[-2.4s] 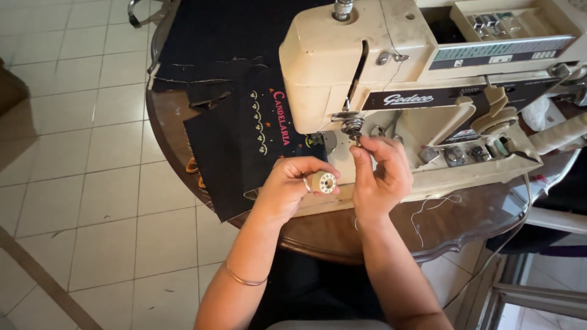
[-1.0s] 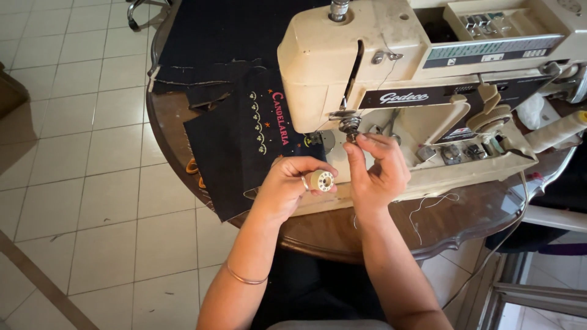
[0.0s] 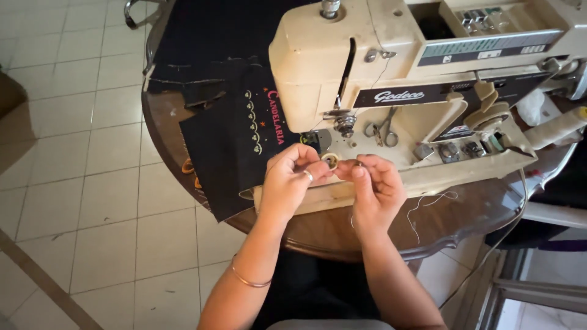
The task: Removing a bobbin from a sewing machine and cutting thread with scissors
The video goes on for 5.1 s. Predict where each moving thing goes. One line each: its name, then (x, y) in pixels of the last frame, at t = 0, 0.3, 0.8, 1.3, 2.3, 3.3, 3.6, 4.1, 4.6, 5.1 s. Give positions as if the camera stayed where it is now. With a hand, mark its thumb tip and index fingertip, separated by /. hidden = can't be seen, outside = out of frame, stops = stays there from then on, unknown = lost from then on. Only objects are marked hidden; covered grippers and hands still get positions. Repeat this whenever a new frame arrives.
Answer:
small round metal nut: (359, 164) (360, 166) hidden hidden (392, 140) (401, 143) (400, 143) (417, 145) (379, 171) (377, 160)
left hand: (331, 165)/(323, 162) (325, 164)/(321, 157) (321, 160)/(328, 149) (323, 160)/(327, 147) (326, 164)/(331, 151) (356, 152)/(358, 148) (359, 147)/(360, 147) (370, 166)/(372, 164) (349, 169)/(360, 162) (350, 150)/(351, 149)
right hand: (359, 167)/(360, 161) (359, 168)/(362, 161) (325, 214)/(332, 207) (382, 157)/(395, 154) (388, 142)/(395, 140) (404, 145)/(404, 138) (403, 145)/(402, 139) (418, 147)/(418, 141) (380, 172)/(380, 166) (379, 161)/(377, 155)

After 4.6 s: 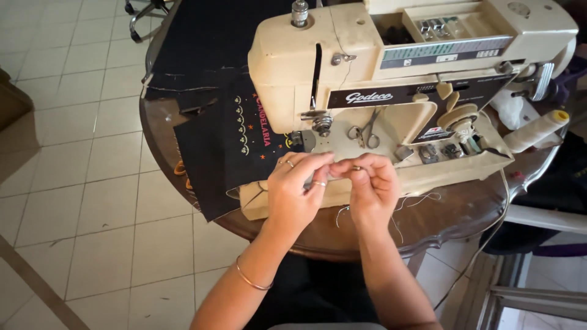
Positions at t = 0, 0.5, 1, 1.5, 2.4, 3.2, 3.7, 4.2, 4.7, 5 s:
small round metal nut: (357, 168) (355, 157) (350, 149) (338, 144) (323, 137) stops
left hand: (326, 163)/(335, 157) (324, 144)/(324, 143) (322, 134)/(327, 134) (318, 132)/(325, 134) (313, 134)/(315, 137) (310, 140)/(311, 142) (310, 141)/(311, 144) (310, 141)/(311, 144) (309, 145)/(318, 144) (312, 146)/(321, 144)
right hand: (357, 168)/(358, 163) (357, 158)/(355, 152) (352, 151)/(351, 146) (339, 145)/(340, 143) (321, 140)/(329, 136) (321, 143)/(329, 140) (319, 142)/(330, 144) stops

